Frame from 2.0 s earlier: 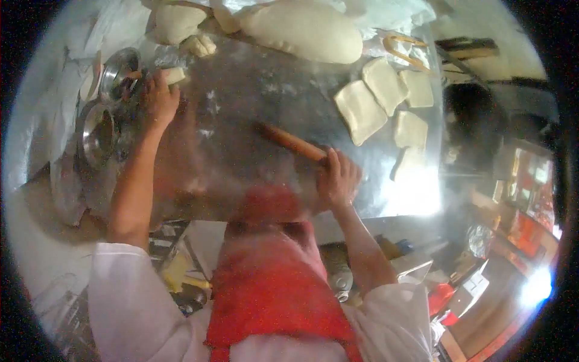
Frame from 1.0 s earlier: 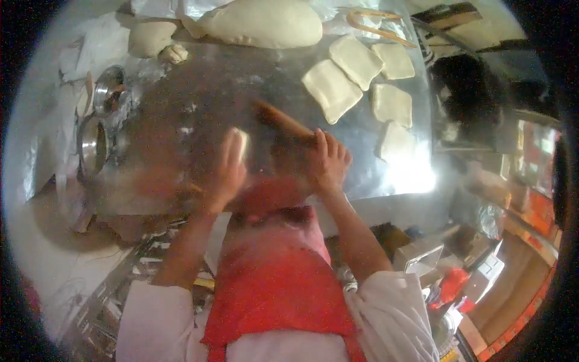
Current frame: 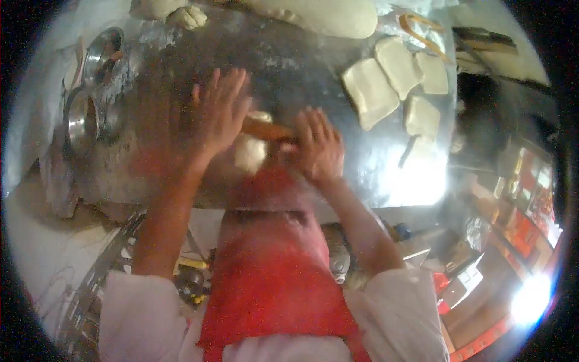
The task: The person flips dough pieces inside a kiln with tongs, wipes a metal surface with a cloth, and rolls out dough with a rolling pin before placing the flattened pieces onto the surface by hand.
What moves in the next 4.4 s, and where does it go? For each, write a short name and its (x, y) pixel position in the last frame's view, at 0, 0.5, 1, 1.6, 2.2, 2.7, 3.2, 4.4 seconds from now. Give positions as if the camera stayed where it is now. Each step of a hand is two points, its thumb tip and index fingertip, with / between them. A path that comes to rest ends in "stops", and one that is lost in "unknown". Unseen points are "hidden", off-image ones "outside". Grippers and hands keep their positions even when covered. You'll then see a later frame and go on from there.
wooden rolling pin: (262, 130) (263, 94) (269, 173) (283, 41) (283, 41) (276, 30) (362, 144) (260, 169)
pale dough piece: (252, 143) (255, 134) (258, 128) (258, 131) (258, 131) (262, 149) hidden (254, 143)
left hand: (248, 97)/(240, 69) (247, 53)/(234, 32) (250, 154)/(239, 119) (248, 152)/(244, 140) (262, 109)/(265, 101) (272, 140)/(278, 120) (297, 126)/(299, 97) (235, 122)/(218, 93)
right hand: (284, 141)/(304, 106) (289, 100)/(298, 69) (288, 181)/(283, 157) (267, 165)/(280, 135) (266, 141)/(293, 113) (302, 65)/(309, 40) (364, 171)/(377, 156) (304, 176)/(311, 153)

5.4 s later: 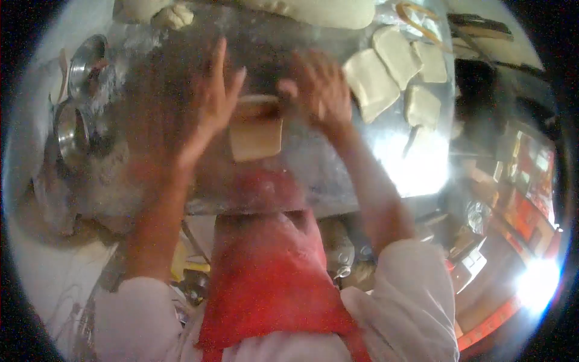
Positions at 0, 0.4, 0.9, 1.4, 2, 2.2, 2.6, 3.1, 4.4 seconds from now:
wooden rolling pin: (261, 109) (260, 127) (273, 152) (284, 183) (258, 121) (262, 148) (264, 155) (271, 166) (265, 130)
pale dough piece: (256, 129) (258, 130) (261, 130) (250, 142) (259, 140) (259, 139) (258, 135) (260, 139) (246, 165)
left hand: (243, 82)/(226, 48) (253, 111)/(234, 72) (253, 142)/(238, 109) (235, 136)/(231, 126) (229, 110)/(223, 83) (242, 146)/(225, 110) (249, 162)/(226, 123) (258, 184)/(238, 149) (257, 108)/(244, 69)
right hand: (281, 90)/(300, 55) (283, 116)/(295, 82) (299, 168)/(303, 148) (318, 196)/(317, 177) (290, 126)/(293, 92) (288, 151)/(300, 116) (287, 161)/(301, 126) (292, 172)/(306, 138) (289, 138)/(316, 106)

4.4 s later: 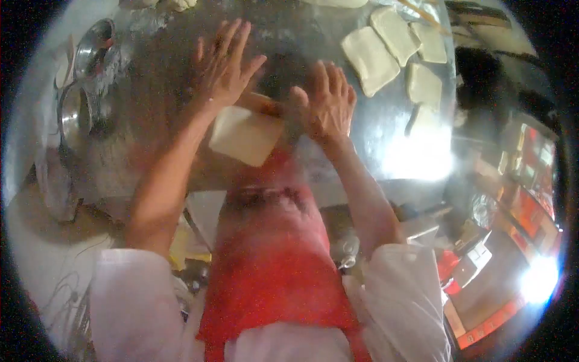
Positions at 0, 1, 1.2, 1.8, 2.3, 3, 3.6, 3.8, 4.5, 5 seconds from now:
wooden rolling pin: (267, 106) (250, 156) (250, 156) (309, 29) stops
pale dough piece: (247, 132) (252, 127) (253, 129) (249, 130) (353, 213) (466, 197) (502, 160) (499, 141) (509, 90) (509, 90)
left hand: (258, 77)/(246, 40) (231, 188)/(215, 160) (228, 205)/(217, 183) (255, 105)/(261, 81) (373, 209)/(372, 199) (484, 195)/(479, 192) (519, 161)/(516, 158) (516, 139)/(513, 137) (495, 116)/(489, 110) (388, 100)/(378, 90)
right hand: (290, 106)/(317, 75) (276, 192)/(271, 161) (273, 200)/(275, 165) (328, 195)/(342, 175) (375, 228)/(379, 214) (479, 209)/(476, 203) (519, 172)/(516, 168) (516, 149)/(513, 147) (511, 123)/(512, 118) (486, 164)/(483, 158)

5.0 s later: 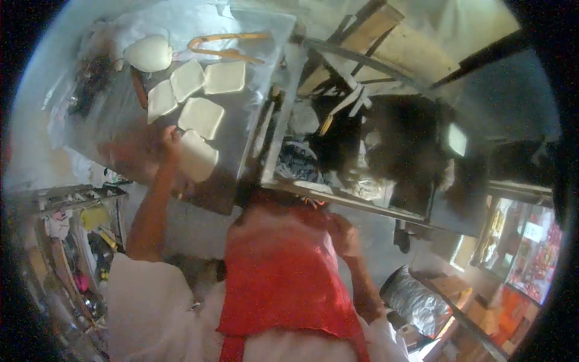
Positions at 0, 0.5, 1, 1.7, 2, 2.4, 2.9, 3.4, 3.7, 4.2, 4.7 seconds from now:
flat dough square: (201, 117) (206, 118) (367, 196) (473, 163) stops
flat dough square: (196, 156) (196, 156) (196, 156) (196, 156) (196, 156) (193, 156) (233, 155) (417, 207) (453, 166) stops
left hand: (177, 130)/(175, 124) (194, 112)/(191, 108) (360, 190)/(369, 178) (429, 171)/(427, 161) (299, 171)/(294, 165) (179, 161)/(172, 155) (230, 154)/(228, 145) (429, 204)/(430, 192) (456, 170)/(455, 157) (458, 160)/(459, 146) (454, 187)/(459, 172)
right hand: (330, 223)/(331, 214) (311, 227)/(316, 213) (393, 204)/(384, 199) (480, 178)/(480, 175) (439, 180)/(431, 180) (353, 216)/(346, 210) (327, 230)/(329, 210) (444, 212)/(443, 206) (475, 177)/(474, 174) (468, 167)/(473, 165) (468, 181)/(474, 174)

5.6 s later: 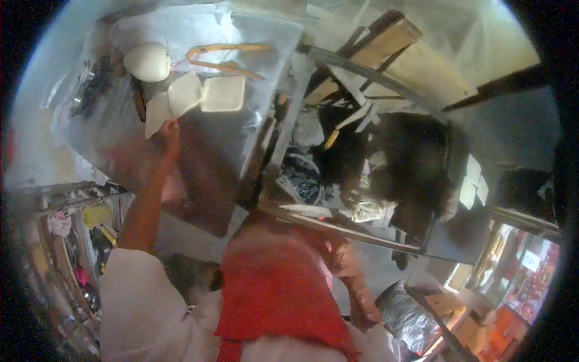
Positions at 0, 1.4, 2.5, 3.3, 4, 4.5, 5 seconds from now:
flat dough square: (185, 93) (396, 246) (478, 211) stops
flat dough square: (158, 113) (158, 113) hidden (167, 114) (230, 90) (389, 247) (466, 222)
left hand: (177, 122)/(178, 121) (394, 233)/(398, 227) (379, 225)/(382, 215) (152, 131)/(147, 131) (205, 94)/(207, 87) (405, 215)/(410, 220) (456, 218)/(461, 210)
right hand: (326, 248)/(326, 236) (402, 249)/(398, 244) (470, 201)/(473, 200) (344, 226)/(347, 219) (317, 193)/(324, 180) (402, 247)/(400, 236) (470, 241)/(474, 237)

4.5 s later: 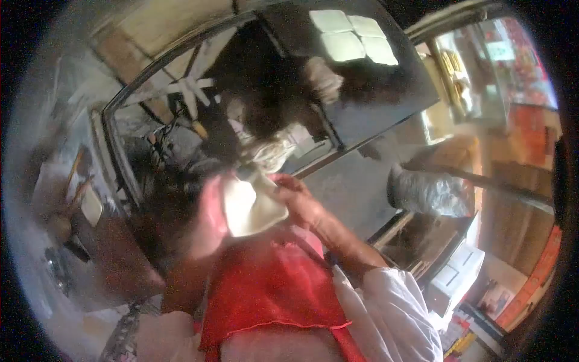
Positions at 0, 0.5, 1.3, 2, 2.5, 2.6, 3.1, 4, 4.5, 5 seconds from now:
flat dough square: (253, 205) (365, 75) (361, 73) (358, 79) stops
flat dough square: (91, 205) (91, 205) (91, 205) (91, 205) (102, 196) (98, 199) (216, 192) (391, 76) (395, 75) (397, 84)
left hand: (216, 175)/(233, 169) (329, 90)/(329, 75) (344, 71)/(346, 55) (121, 220)/(118, 215) (93, 207)/(94, 207) (91, 207)/(92, 207) (191, 199)/(197, 178) (356, 101)/(357, 84) (362, 94)/(363, 85) (500, 219)/(513, 180)
right hand: (270, 191)/(266, 179) (392, 89)/(394, 80) (355, 94)/(360, 79) (277, 173)/(280, 154) (212, 248)/(209, 234) (208, 252)/(206, 236) (243, 195)/(243, 185) (382, 90)/(390, 78) (383, 89)/(390, 77) (466, 167)/(478, 151)

